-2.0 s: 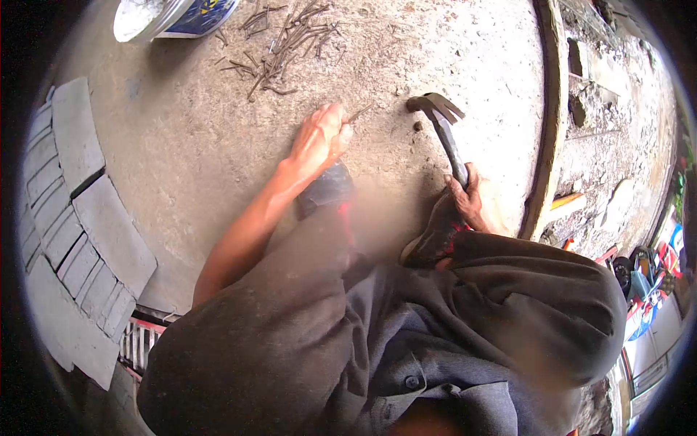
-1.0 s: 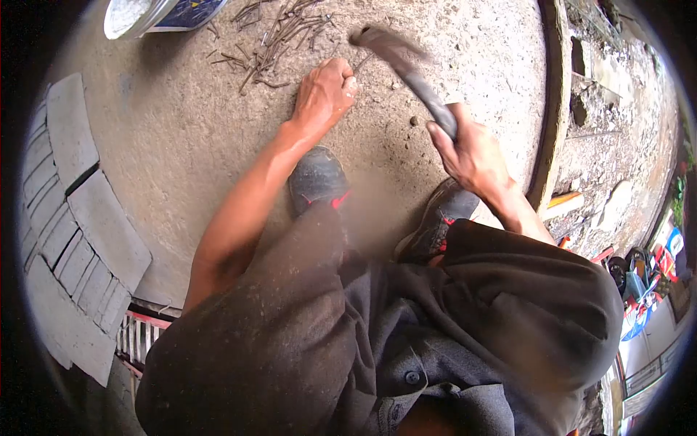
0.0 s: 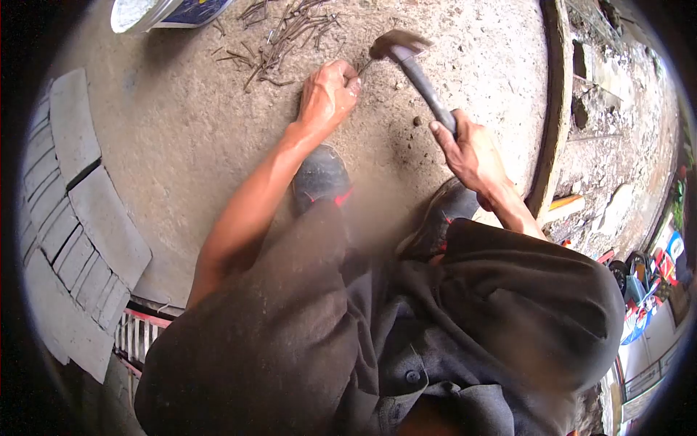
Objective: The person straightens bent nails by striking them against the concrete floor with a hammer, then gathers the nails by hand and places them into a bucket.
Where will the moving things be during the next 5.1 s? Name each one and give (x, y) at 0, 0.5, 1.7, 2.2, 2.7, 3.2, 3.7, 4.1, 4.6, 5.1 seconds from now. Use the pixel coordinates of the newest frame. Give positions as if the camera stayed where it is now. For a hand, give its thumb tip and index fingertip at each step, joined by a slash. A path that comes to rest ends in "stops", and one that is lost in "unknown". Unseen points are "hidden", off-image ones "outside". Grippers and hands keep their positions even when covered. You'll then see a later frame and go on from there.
claw hammer with red grip: (441, 113) (471, 122) (440, 118) (454, 136) (454, 137) (460, 160) stops
left hand: (355, 82)/(351, 77) (358, 86)/(354, 83) (354, 82)/(351, 76) (352, 78)/(348, 74) (356, 81)/(352, 79) (362, 79)/(351, 77) outside/(126, 3) (284, 18)/(279, 9) (283, 21)/(278, 20) (261, 19)/(269, 18)
right hand: (434, 124)/(452, 133) (451, 131)/(461, 131) (436, 127)/(451, 131) (444, 145)/(458, 151) (443, 144)/(457, 157) (449, 164)/(462, 166) (448, 164)/(458, 172) stops

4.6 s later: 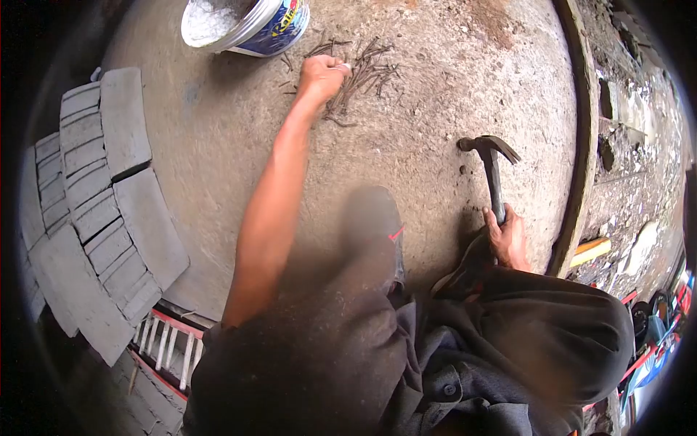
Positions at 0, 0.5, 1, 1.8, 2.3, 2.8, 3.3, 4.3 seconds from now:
claw hammer with red grip: (497, 202) (497, 202) (498, 202) (498, 204) (497, 204) (493, 188) (495, 177) (487, 173)
rusty nail: (350, 65) (349, 75) (200, 0) hidden hidden hidden hidden hidden
rusty nail: hidden hidden hidden (321, 65) (407, 125) (408, 129) (429, 122) (422, 124)
left hand: (348, 66)/(344, 64) (334, 64)/(341, 65) outside (322, 71)/(318, 67) (391, 139)/(390, 135) (398, 140)/(392, 136) (416, 131)/(414, 126) (417, 130)/(415, 125)
right hand: (487, 209)/(497, 219) (488, 209)/(497, 219) (487, 208)/(497, 214) (487, 208)/(496, 218) (485, 213)/(496, 217) (484, 197)/(496, 184) (488, 191)/(502, 168) (489, 184)/(498, 173)

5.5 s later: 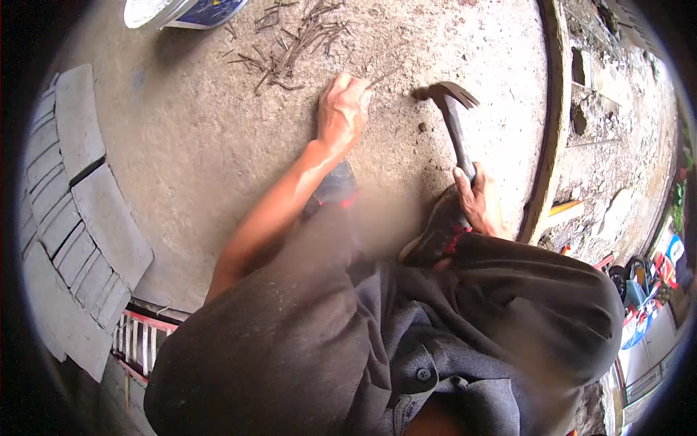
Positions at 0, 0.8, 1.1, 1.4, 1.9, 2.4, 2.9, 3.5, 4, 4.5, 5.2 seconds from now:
claw hammer with red grip: (463, 159) (466, 160) (467, 161) (474, 157) (493, 167) outside (326, 51) (273, 57) (202, 102) (220, 119) (229, 122)
rusty nail: hidden hidden hidden (257, 79) hidden hidden hidden (202, 129) (203, 129) (206, 127) (210, 125)
left hand: (366, 92)/(367, 86) outside (170, 7)/(162, 8) (254, 90)/(251, 80) (266, 83)/(261, 70) (226, 89)/(226, 77) (114, 134)/(115, 130) (204, 141)/(199, 138) (204, 144)/(200, 143) (207, 143)/(203, 141) (209, 142)/(206, 141)
right hand: (455, 169)/(462, 175) (457, 172)/(475, 168) (456, 171)/(469, 168) (462, 171)/(467, 173) (485, 188)/(489, 181) (471, 21)/(487, 15) (341, 65)/(354, 53) (265, 84)/(307, 66) (196, 122)/(229, 112) (209, 137)/(249, 124) (217, 143)/(252, 127)

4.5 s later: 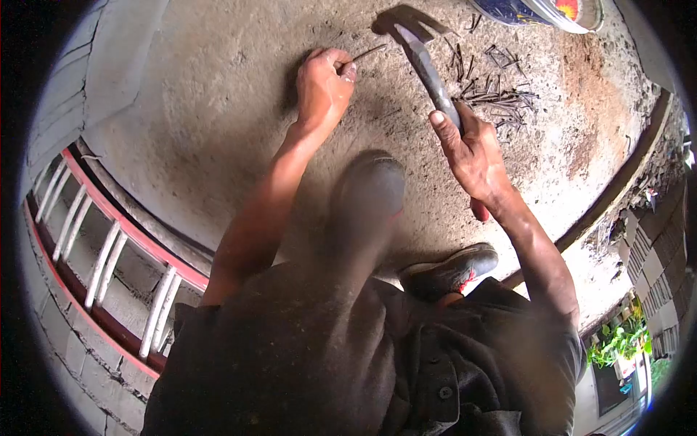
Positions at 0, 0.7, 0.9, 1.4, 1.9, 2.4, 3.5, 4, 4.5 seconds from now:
claw hammer with red grip: (443, 105) (443, 115) (429, 115) (437, 146) (439, 144) stops
left hand: (351, 66)/(346, 59) (354, 68)/(350, 63) (354, 68)/(349, 64) outside (535, 91)/(533, 78) (495, 104)/(492, 95) (487, 75)/(487, 64) (503, 103)/(499, 93) (515, 99)/(504, 97)
right hand: (431, 112)/(447, 133) (427, 123)/(441, 133) (421, 127)/(438, 138) (429, 154)/(435, 161) (434, 159)/(438, 160) (443, 157)/(446, 156) stops

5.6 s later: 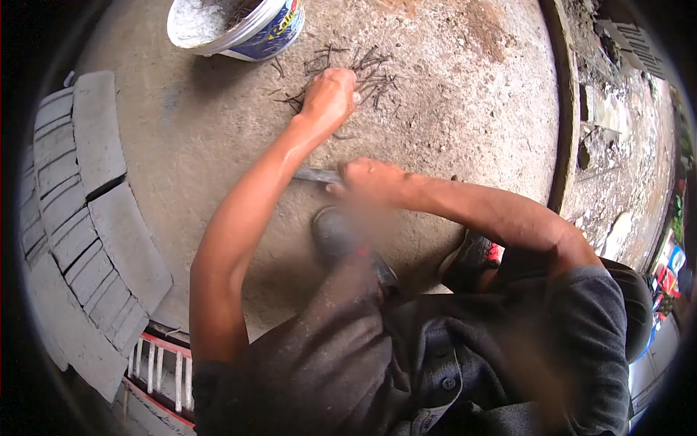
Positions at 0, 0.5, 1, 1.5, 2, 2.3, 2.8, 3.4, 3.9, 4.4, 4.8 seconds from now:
claw hammer with red grip: (333, 178) (334, 177) (334, 176) (332, 175) (342, 185) (351, 183) stops
rusty nail: hidden hidden (348, 82) (307, 89) (266, 108) (261, 124) (262, 119) (268, 108) (288, 83) (303, 85) (304, 87)
bunch of rusty nails: hidden hidden hidden hidden hidden hidden hidden hidden (337, 115) (341, 101) (336, 103)
left hand: (354, 95)/(348, 91) (362, 94)/(353, 89) (346, 82)/(339, 89) (300, 107)/(301, 100) (265, 124)/(267, 118) (262, 133)/(260, 134) (270, 129)/(271, 127) (274, 125)/(274, 120) (285, 99)/(281, 89) (293, 100)/(292, 92) (305, 109)/(307, 110)
right hand: (332, 190)/(347, 179) (332, 191)/(347, 179) (333, 191)/(350, 181) (332, 189)/(347, 177) (333, 198)/(337, 175) (269, 210)/(295, 185) unknown

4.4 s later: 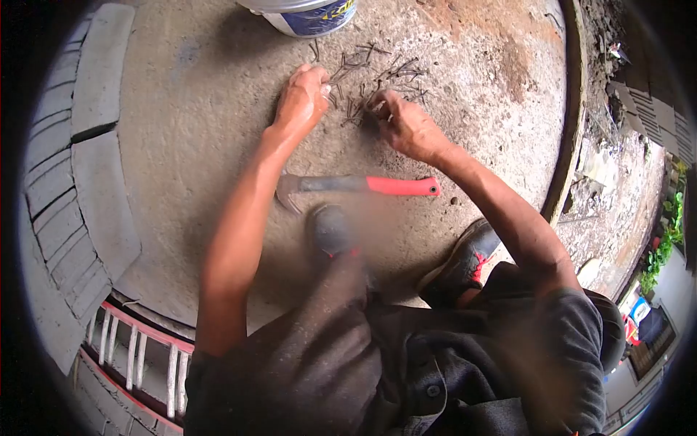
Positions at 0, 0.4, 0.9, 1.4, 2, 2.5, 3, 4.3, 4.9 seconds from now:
bunch of rusty nails: (374, 101) (371, 102) (357, 111) (413, 64) (457, 83) (410, 71) (438, 79) (388, 87) (367, 58)
left hand: (325, 86)/(325, 78) (336, 99)/(337, 101) (354, 123)/(352, 114) (359, 95)/(354, 82) (368, 53)/(363, 48) (356, 98)/(353, 94) (359, 122)/(355, 120) (360, 138)/(350, 135) (343, 118)/(341, 111)
right hand: (385, 122)/(380, 108) (378, 98)/(375, 98) (362, 93)/(354, 103) (418, 70)/(412, 59) (453, 72)/(454, 87) (412, 76)/(410, 65) (433, 76)/(432, 86) (388, 96)/(393, 88) (372, 57)/(379, 71)

